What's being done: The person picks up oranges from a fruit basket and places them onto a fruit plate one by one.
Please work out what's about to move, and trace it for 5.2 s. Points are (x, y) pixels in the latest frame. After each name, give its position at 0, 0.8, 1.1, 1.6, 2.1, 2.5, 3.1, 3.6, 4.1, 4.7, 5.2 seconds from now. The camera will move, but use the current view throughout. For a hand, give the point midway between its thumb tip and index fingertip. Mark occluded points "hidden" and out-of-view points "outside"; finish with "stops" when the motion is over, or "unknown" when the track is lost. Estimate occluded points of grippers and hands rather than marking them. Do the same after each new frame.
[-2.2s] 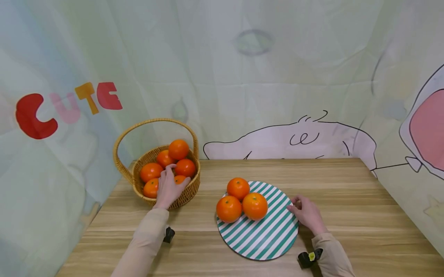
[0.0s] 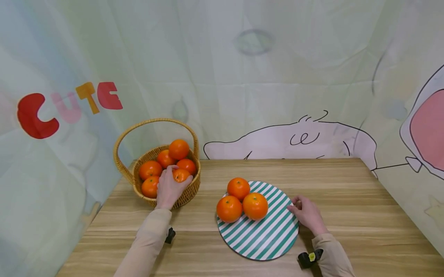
orange: (180, 178) (181, 173) (184, 170) (193, 169) (206, 168) (221, 164) (244, 165) (257, 173) (263, 179) (265, 184) (265, 187)
left hand: (178, 172) (178, 169) (181, 166) (189, 164) (202, 164) (218, 161) (241, 161) (252, 169) (259, 179) (261, 186) (261, 187)

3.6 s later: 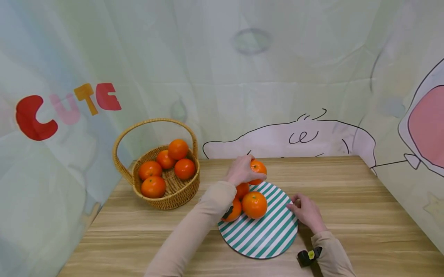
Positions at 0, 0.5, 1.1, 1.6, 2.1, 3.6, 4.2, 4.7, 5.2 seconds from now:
orange: (256, 172) (262, 178) (264, 183) stops
left hand: (251, 168) (258, 178) (260, 185) (261, 186) (259, 182) (259, 182) (261, 179) (257, 171) (237, 168)

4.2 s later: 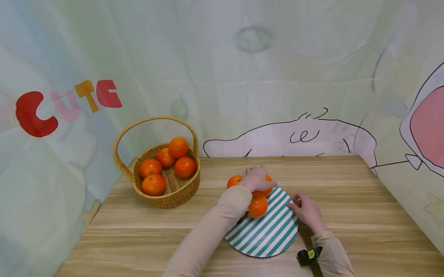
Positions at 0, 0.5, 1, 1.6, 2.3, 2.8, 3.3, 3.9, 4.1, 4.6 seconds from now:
left hand: (261, 178) (258, 170) (238, 166) (186, 159) (180, 164) (181, 164) (180, 169) (179, 164) (179, 162) (181, 158)

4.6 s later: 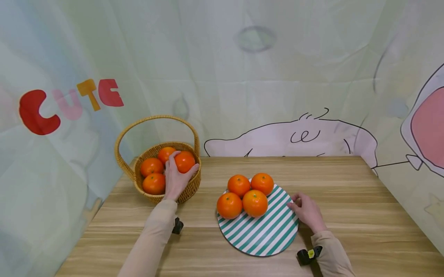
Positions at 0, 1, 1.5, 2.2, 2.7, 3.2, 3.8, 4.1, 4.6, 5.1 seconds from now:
orange: (184, 162) (192, 166) (202, 174) (216, 181) (225, 191) (230, 199) (235, 206) (238, 210) (242, 216) (243, 219)
left hand: (182, 158) (185, 156) (197, 169) (212, 175) (221, 187) (227, 196) (233, 204) (236, 208) (239, 215) (239, 217)

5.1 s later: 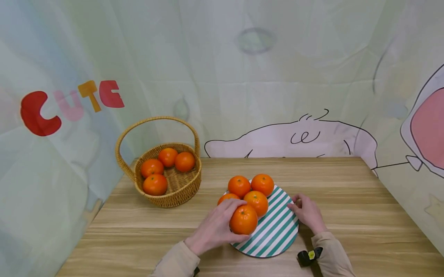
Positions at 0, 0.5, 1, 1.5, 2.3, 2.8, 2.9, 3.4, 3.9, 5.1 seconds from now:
left hand: (240, 218) (240, 221) (241, 225) stops

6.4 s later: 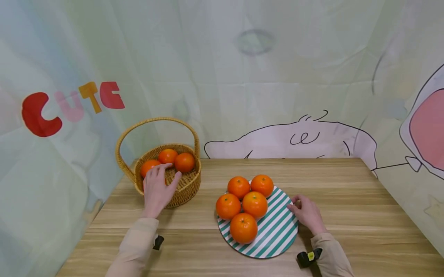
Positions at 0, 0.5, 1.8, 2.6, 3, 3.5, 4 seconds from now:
orange: (155, 185) (155, 184) (159, 186) (164, 187) (164, 185) (162, 182) (161, 179)
left hand: (170, 169) (155, 175) (158, 180) (163, 182) (163, 180) (162, 177) (158, 175)

